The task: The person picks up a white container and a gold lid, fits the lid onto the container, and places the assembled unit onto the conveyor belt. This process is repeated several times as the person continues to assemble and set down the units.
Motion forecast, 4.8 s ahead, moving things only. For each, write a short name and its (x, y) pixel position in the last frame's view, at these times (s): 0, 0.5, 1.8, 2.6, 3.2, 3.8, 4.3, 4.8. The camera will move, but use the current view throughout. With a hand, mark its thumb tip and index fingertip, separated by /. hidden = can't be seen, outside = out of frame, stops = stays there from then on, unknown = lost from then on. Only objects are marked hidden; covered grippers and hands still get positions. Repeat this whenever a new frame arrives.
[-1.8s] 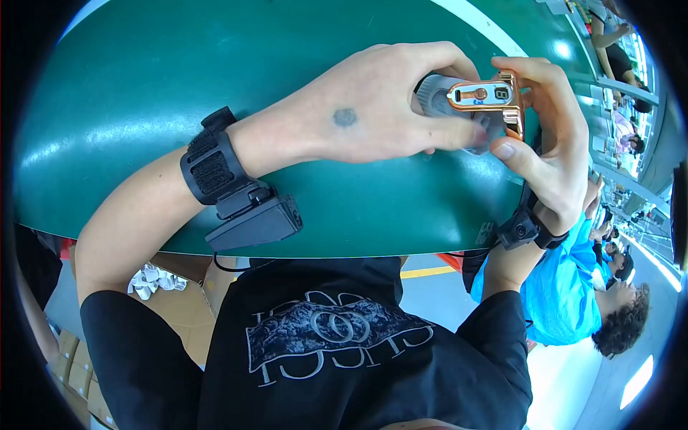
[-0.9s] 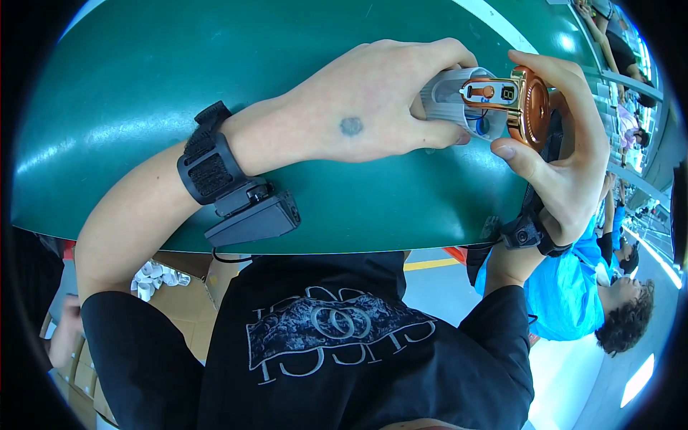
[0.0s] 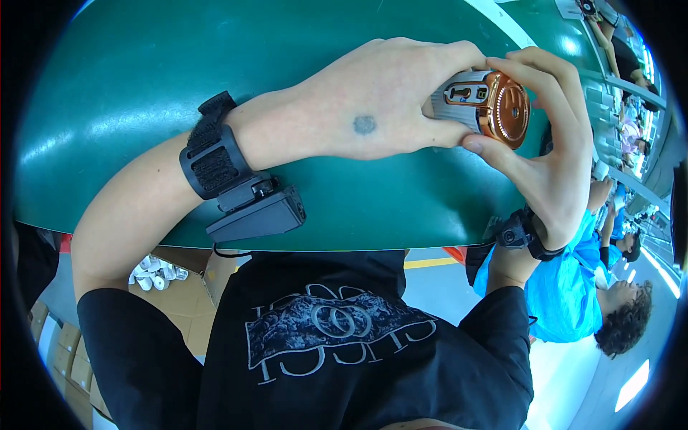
white ribbed container: (457, 101) (524, 33) outside outside outside stops
gold lid with side panel: (505, 109) outside outside hidden hidden hidden hidden hidden
left hand: (466, 137)/(470, 79) (485, 56)/(453, 18) outside unknown
right hand: (472, 144)/(499, 61) (504, 42)/outside outside outside outside unknown

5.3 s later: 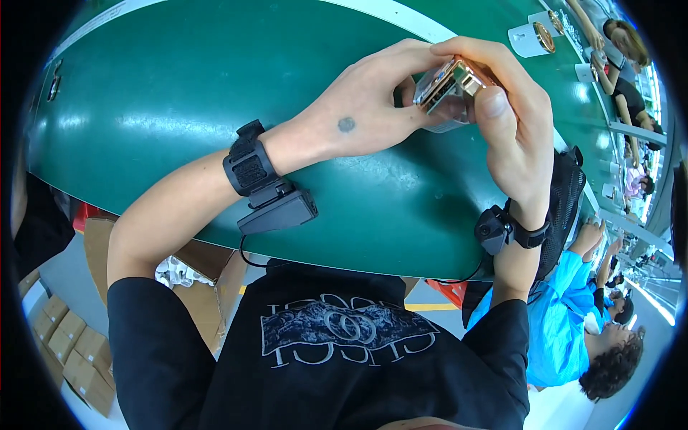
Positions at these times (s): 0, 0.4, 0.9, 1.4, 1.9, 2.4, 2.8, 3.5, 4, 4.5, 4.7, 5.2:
white ribbed container: (443, 102) (442, 115) (437, 121) (428, 116) (427, 108) (472, 99) (472, 92) (534, 59) (562, 96) stops
gold lid with side panel: (464, 77) (483, 77) (491, 108) (475, 114) (458, 109) (475, 58) (472, 55) (552, 53) (575, 95) stops
white ribbed container: hidden hidden hidden hidden hidden hidden hidden hidden outside (634, 180) (611, 206) (550, 167)
gold lid with side panel: hidden hidden hidden hidden hidden hidden hidden hidden outside (628, 112) (603, 158) (561, 138)
left hand: (452, 115)/(461, 63) (450, 110)/(446, 78) (449, 144)/(452, 86) (446, 146)/(454, 84) (448, 137)/(446, 79) (451, 142)/(449, 61) (440, 139)/(435, 51) outside outside (486, 17)/(463, 12) (478, 63)/(454, 55) (458, 57)/(441, 40)
right hand: (475, 86)/(441, 52) (479, 79)/(465, 44) (468, 111)/(472, 72) (450, 124)/(461, 78) (426, 134)/(439, 69) (502, 106)/(472, 54) (510, 88)/(453, 48) (510, 49)/(543, 46) (459, 52)/(484, 38) (459, 57)/(507, 2) (462, 92)/(491, 37) (456, 122)/(468, 66)

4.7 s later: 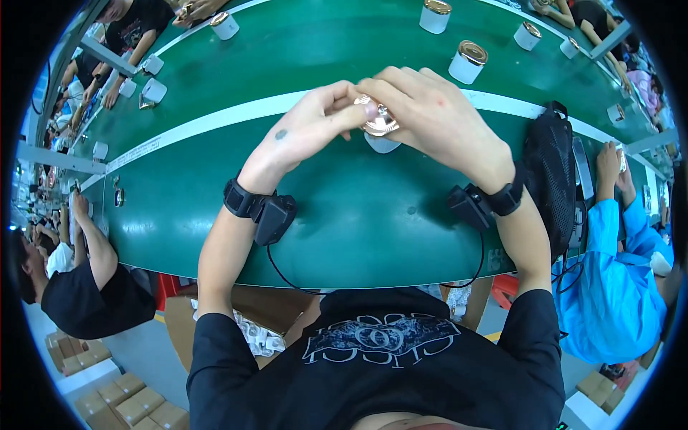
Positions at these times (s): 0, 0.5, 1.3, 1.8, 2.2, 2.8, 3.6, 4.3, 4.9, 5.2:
white ribbed container: (382, 138) (372, 148) (390, 149) (390, 148) (387, 151) (388, 151) (379, 149) (374, 122) (278, 44) (285, 45)
gold lid with side panel: (376, 116) (382, 124) (376, 120) (401, 118) (396, 131) (394, 135) (382, 141) (360, 102) (271, 33) (287, 34)
left hand: (371, 105)/(365, 108) (356, 111)/(351, 104) (390, 147)/(391, 128) (391, 148)/(391, 123) (399, 165)/(388, 121) (399, 166)/(387, 117) (395, 156)/(387, 113) (398, 163)/(375, 108) (303, 65)/(281, 37) (304, 58)/(289, 37)
right hand: (382, 128)/(363, 84) (369, 153)/(371, 110) (370, 135)/(371, 109) (386, 144)/(390, 103) (378, 163)/(381, 108) (376, 171)/(380, 112) (378, 178)/(365, 114) (389, 114)/(381, 97) (375, 110)/(378, 82) (379, 119)/(379, 96)

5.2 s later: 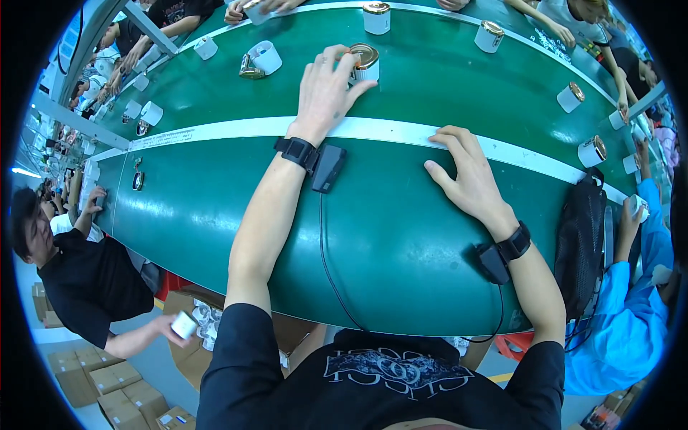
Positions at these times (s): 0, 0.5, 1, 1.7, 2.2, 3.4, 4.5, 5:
white ribbed container: (364, 71) (514, 112) stops
gold lid with side panel: (361, 56) (524, 101) stops
white ribbed container: (265, 57) (275, 57) (410, 160) (425, 174) (435, 203) (445, 210) (439, 168) (320, 71)
gold lid with side panel: (251, 70) (259, 66) (395, 140) (456, 170) (439, 180) (470, 200) (429, 146) (303, 60)
left hand: (362, 81)/(351, 56) (261, 62)/(251, 68) (354, 120)/(372, 132) (423, 193)/(407, 153) (438, 223)/(436, 182) (447, 242)/(437, 197) (442, 205)/(426, 148) (335, 86)/(315, 56)
right hand: (433, 164)/(436, 140) (430, 163)/(434, 144) (398, 185)/(414, 126) (434, 177)/(429, 140) (437, 189)/(418, 161) (449, 235)/(437, 180) (451, 160)/(440, 138) (429, 160)/(435, 130)

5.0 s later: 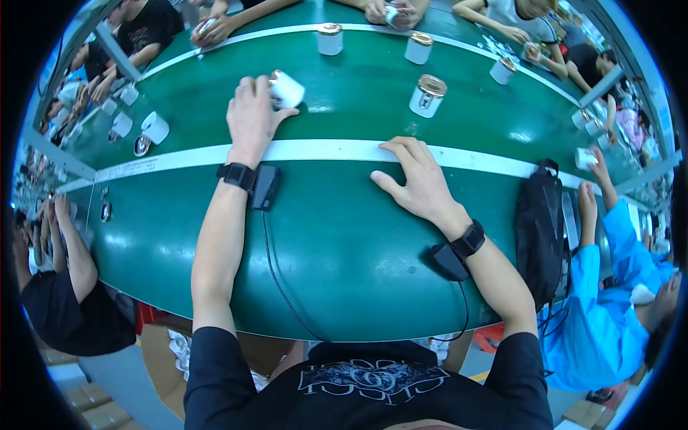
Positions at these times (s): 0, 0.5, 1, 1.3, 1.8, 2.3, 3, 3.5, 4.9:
white ribbed container: (286, 91) (339, 86) stops
gold lid with side panel: (271, 81) (336, 68) stops
white ribbed container: (155, 128) (155, 128) (178, 112) (270, 136) (383, 210) (380, 210) (373, 219) (375, 228) (381, 232)
gold lid with side panel: (142, 145) (142, 145) (162, 124) (276, 109) (417, 190) (400, 187) (399, 190) (406, 205) (412, 219)
left hand: (301, 106)/(282, 78) (252, 82)/(236, 66) (182, 115)/(176, 109) (245, 151)/(242, 143) (373, 231)/(369, 205) (393, 235)/(372, 182) (392, 220)/(382, 191) (394, 218)/(393, 197) (399, 243)/(397, 193)

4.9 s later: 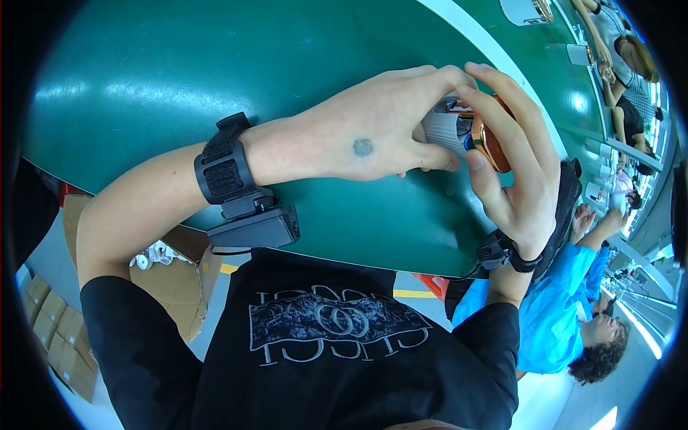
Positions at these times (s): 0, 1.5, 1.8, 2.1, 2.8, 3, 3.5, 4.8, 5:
white ribbed container: (447, 129) (451, 132) (464, 134) (462, 135) (452, 135) (458, 138) (450, 137) (470, 70) (478, 75)
gold lid with side panel: (491, 135) (504, 145) (533, 151) (520, 152) (506, 151) (513, 151) (498, 147) (480, 38) (494, 45)
left hand: (452, 153)/(474, 87) (449, 154)/(474, 101) (446, 154)/(471, 103) (448, 158)/(472, 104) (446, 156)/(472, 102) (448, 158)/(474, 104) (452, 159)/(472, 107) (448, 109)/(476, 28) (456, 116)/(492, 36)
right hand: (468, 147)/(467, 93) (469, 154)/(475, 126) (502, 171)/(513, 143) (487, 164)/(499, 135) (473, 162)/(482, 135) (482, 168)/(491, 142) (468, 160)/(473, 130) (481, 75)/(490, 34) (472, 77)/(500, 38)

